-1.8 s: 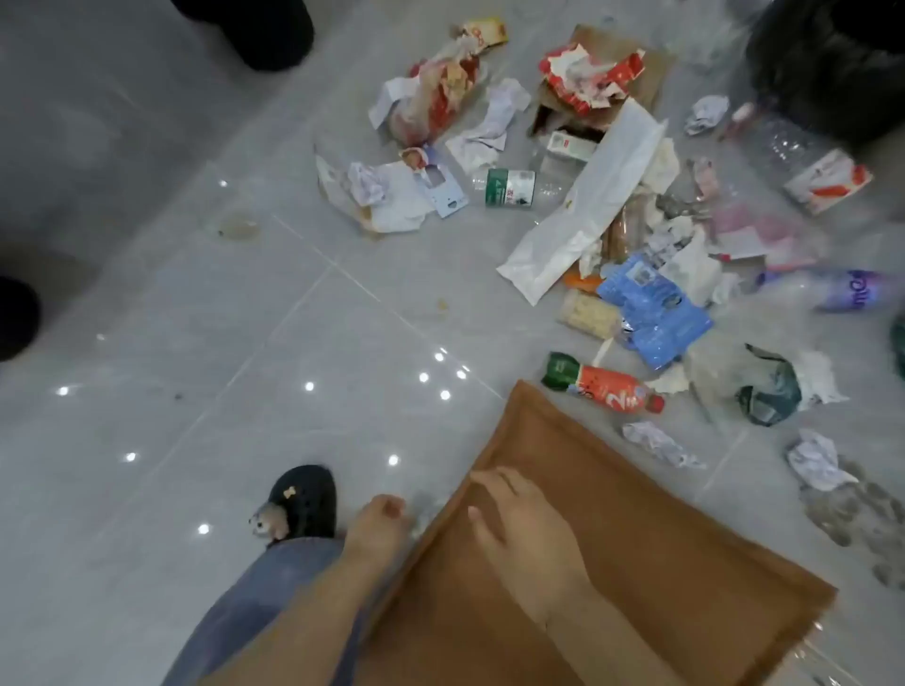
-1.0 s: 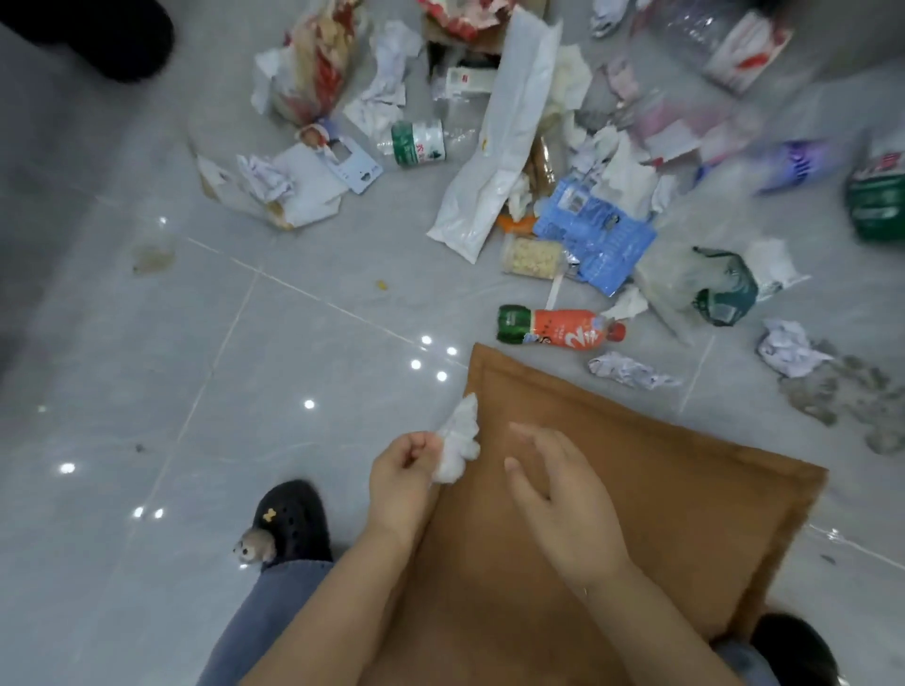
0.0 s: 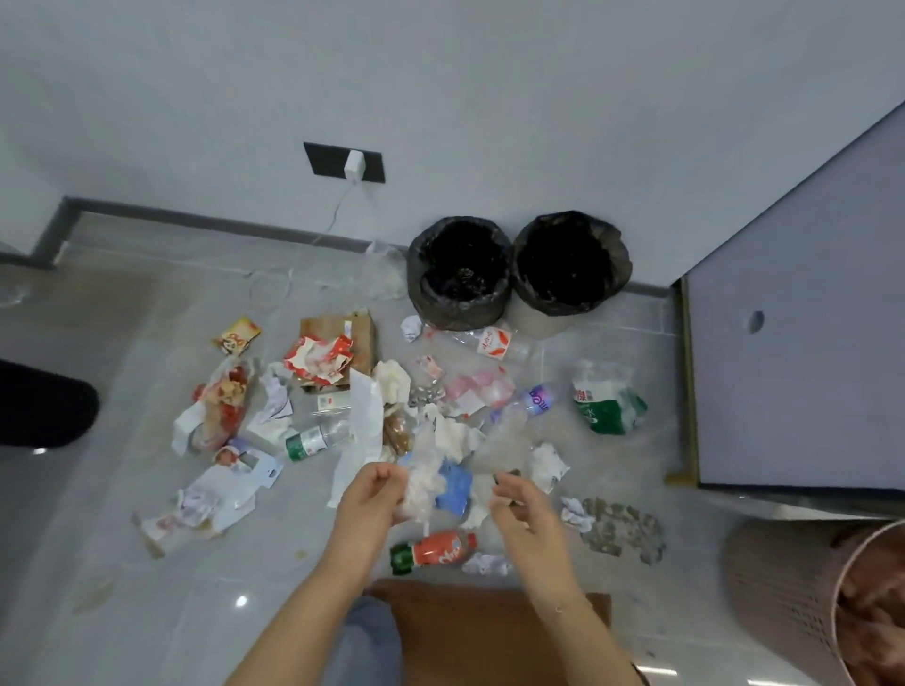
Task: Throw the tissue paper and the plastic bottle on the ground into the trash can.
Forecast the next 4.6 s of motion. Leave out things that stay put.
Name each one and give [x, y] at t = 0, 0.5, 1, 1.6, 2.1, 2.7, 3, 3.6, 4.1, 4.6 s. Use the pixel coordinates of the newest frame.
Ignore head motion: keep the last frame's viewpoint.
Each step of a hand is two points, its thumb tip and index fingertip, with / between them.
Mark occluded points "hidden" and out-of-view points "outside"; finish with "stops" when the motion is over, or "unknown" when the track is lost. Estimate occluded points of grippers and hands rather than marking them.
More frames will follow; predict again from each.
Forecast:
white tissue: [421, 485] [532, 401] [516, 365] [505, 309] [498, 269] hidden hidden hidden hidden hidden
large clear bottle with red and white label: [485, 341] [485, 341] [485, 341] [485, 341] [485, 341] [485, 341] [485, 341] [476, 348] [459, 344] [421, 260]
left hand: [401, 474]/[404, 483] [512, 402]/[522, 407] [499, 362]/[505, 367] [489, 308]/[492, 312] [479, 265]/[490, 273] [522, 289]/[535, 288] [461, 349]/[469, 345] [451, 361]/[455, 355] [470, 352]/[446, 331] [443, 275]/[404, 262]
right hand: [492, 501]/[490, 478] [613, 425]/[604, 409] [589, 386]/[584, 374] [533, 329]/[529, 314] [525, 289]/[528, 263] [561, 318]/[558, 313] [510, 354]/[512, 333] [492, 373]/[500, 339] [472, 374]/[471, 352] [470, 318]/[471, 309]

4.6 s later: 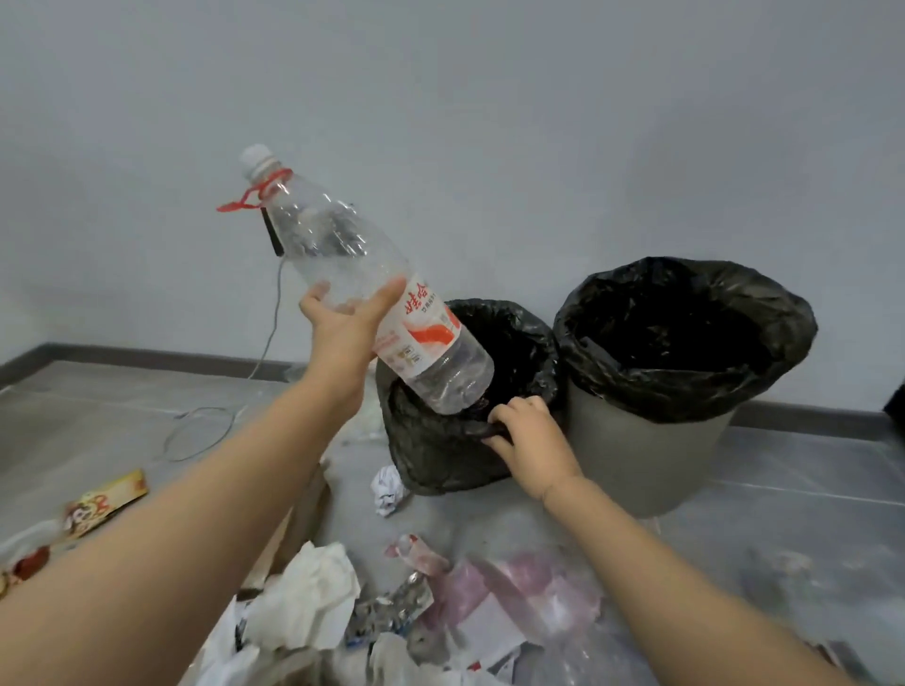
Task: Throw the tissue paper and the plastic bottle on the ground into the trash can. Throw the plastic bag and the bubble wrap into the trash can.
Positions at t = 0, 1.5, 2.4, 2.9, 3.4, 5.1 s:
large clear bottle with red and white label: [375, 290] [492, 391] stops
small bottle with purple label: hidden [662, 528] [429, 421] stops
clear plastic bag with green label: outside outside outside outside [694, 552] [448, 597]
black mesh trash can with black liner: [470, 399] [471, 448] [463, 458] [468, 470] [456, 447] [456, 447]
left hand: [399, 281]/[336, 281] [473, 485]/[474, 470] [484, 482]/[487, 459] [592, 528]/[582, 467] [575, 587]/[573, 569] [366, 524]/[382, 501]
right hand: [484, 432]/[488, 419] [627, 560]/[680, 515] [568, 456]/[567, 429] [885, 655]/outside [781, 655]/[738, 557] [472, 592]/[450, 553]

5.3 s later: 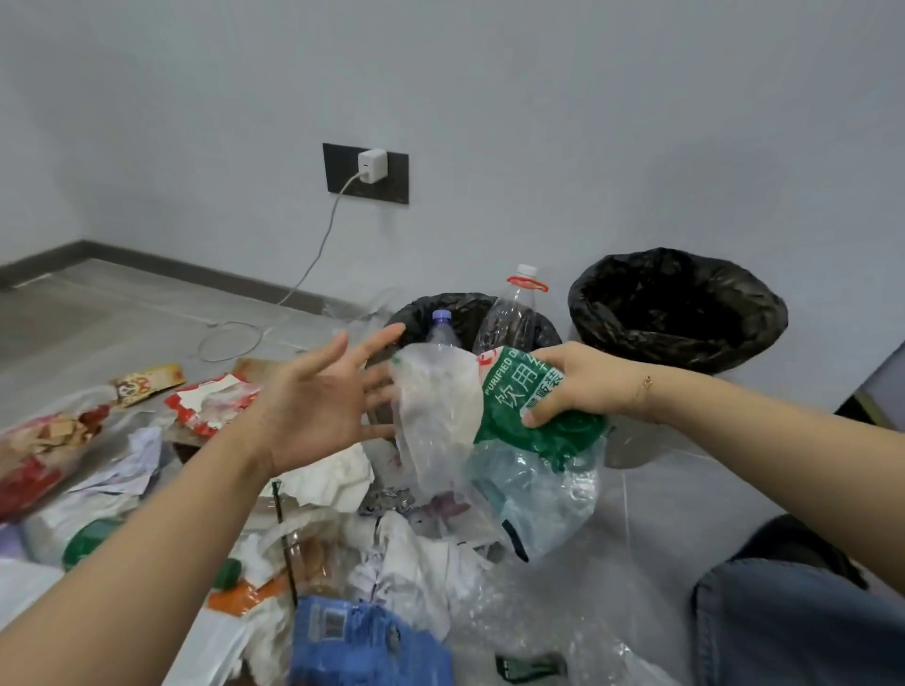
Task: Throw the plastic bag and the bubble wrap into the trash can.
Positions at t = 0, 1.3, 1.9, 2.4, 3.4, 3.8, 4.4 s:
clear plastic bag with green label: [498, 438] [786, 221] [734, 288] [641, 396] [655, 408] stops
gray trash can with black liner: [667, 337] [664, 358] [677, 416] [669, 430] [661, 441] [650, 438] [679, 441]
left hand: [371, 346]/[416, 338] [644, 367]/[661, 314] [633, 400]/[649, 385] [619, 424]/[640, 410] [590, 338]/[588, 336] [563, 333]/[549, 335] [596, 346]/[579, 318]
right hand: [525, 424]/[511, 397] [823, 234]/[878, 196] [786, 282]/[779, 238] [692, 422]/[688, 434] [806, 386]/[792, 400] [772, 447]/[763, 460] [733, 376]/[729, 352]

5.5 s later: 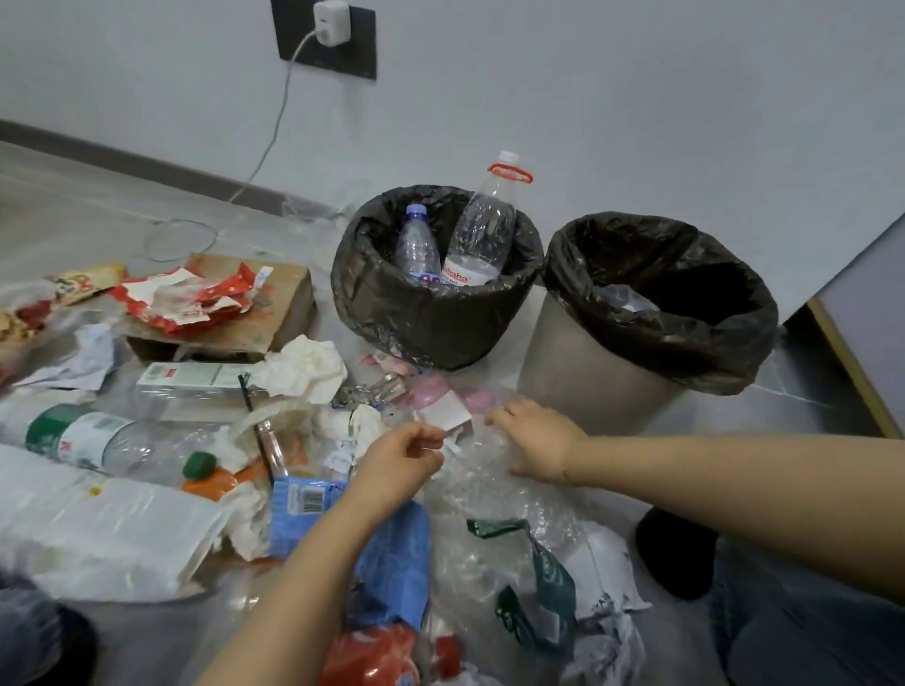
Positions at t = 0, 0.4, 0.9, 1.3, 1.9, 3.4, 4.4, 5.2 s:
bubble wrap with green-printed plastic: [498, 509] [514, 477] [477, 390] [460, 395] [396, 388] [440, 346] [718, 185] [616, 301]
left hand: [436, 455]/[445, 435] [489, 472]/[475, 423] [414, 358]/[425, 329] [396, 360]/[410, 374] [361, 379]/[347, 348] [393, 310]/[431, 305] [604, 314]/[612, 272] [614, 320]/[618, 312]
right hand: [506, 465]/[486, 416] [496, 395]/[493, 382] [533, 359]/[537, 350] [504, 361]/[479, 315] [445, 363]/[407, 339] [501, 368]/[451, 359] [743, 180]/[764, 163] [622, 333]/[624, 346]

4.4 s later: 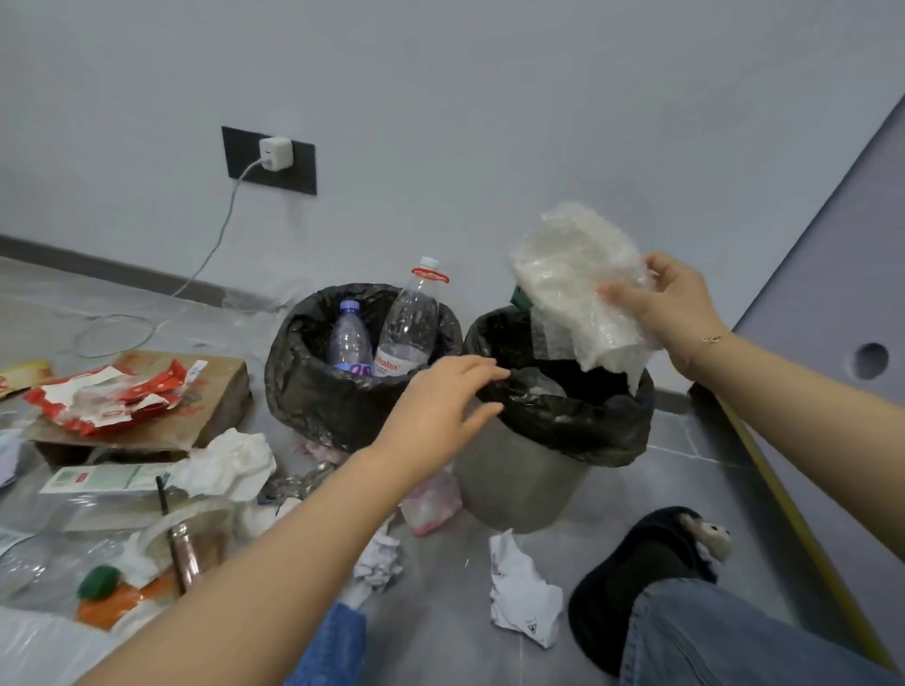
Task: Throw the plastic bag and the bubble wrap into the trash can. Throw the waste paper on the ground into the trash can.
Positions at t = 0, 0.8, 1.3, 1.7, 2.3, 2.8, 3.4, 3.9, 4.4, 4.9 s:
bubble wrap with green-printed plastic: [583, 290] [530, 381] [550, 380] [578, 384] stops
creased white paper slip: [523, 591] [523, 591] [523, 591] [524, 599] [467, 557] [427, 531] [368, 503] [375, 514] [380, 513] [401, 428]
crumpled white paper ball: outside outside outside outside outside outside outside outside outside [594, 455]
long crumpled printed paper: hidden hidden hidden outside outside outside outside outside outside [524, 438]
left hand: [499, 400]/[506, 363] [513, 404]/[519, 396] [476, 429]/[485, 386] [417, 543]/[430, 518] [391, 523]/[395, 507] [421, 516]/[426, 520] [366, 494]/[372, 488] [373, 499]/[381, 490] [376, 499]/[385, 490] [397, 413]/[406, 410]
right hand: [596, 288]/[612, 275] [537, 410]/[537, 423] [543, 359]/[524, 345] [509, 582]/[502, 545] [478, 566]/[464, 551] [451, 554]/[433, 525] outside outside outside [517, 439]/[524, 423]

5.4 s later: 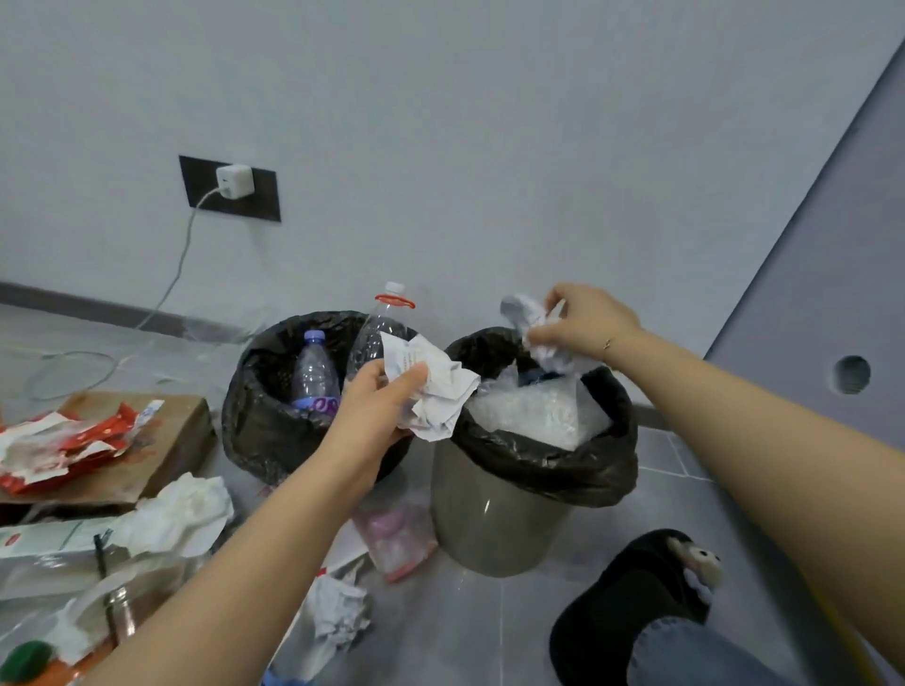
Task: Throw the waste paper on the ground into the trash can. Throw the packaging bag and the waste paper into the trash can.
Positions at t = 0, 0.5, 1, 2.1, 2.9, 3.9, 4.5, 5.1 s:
creased white paper slip: [431, 385] [502, 353] [501, 403] hidden hidden hidden hidden hidden
crumpled white paper ball: [568, 356] [568, 394] [567, 423] hidden hidden hidden hidden hidden
long crumpled printed paper: [529, 318] [544, 375] [540, 398] hidden hidden hidden hidden hidden
blue packaging bag: hidden hidden hidden hidden hidden outside [221, 572] [177, 543]
left hand: [422, 367]/[421, 365] [497, 341]/[463, 295] [506, 423]/[510, 409] [448, 402]/[456, 350] [467, 375]/[443, 350] outside/[288, 645] [267, 525]/[284, 510] [234, 514]/[252, 485]
right hand: [526, 337]/[542, 317] [572, 390]/[570, 382] [568, 442]/[553, 406] [510, 450]/[506, 429] [518, 418]/[501, 391] [368, 631]/[354, 617] [348, 575]/[355, 544] [354, 459]/[325, 460]

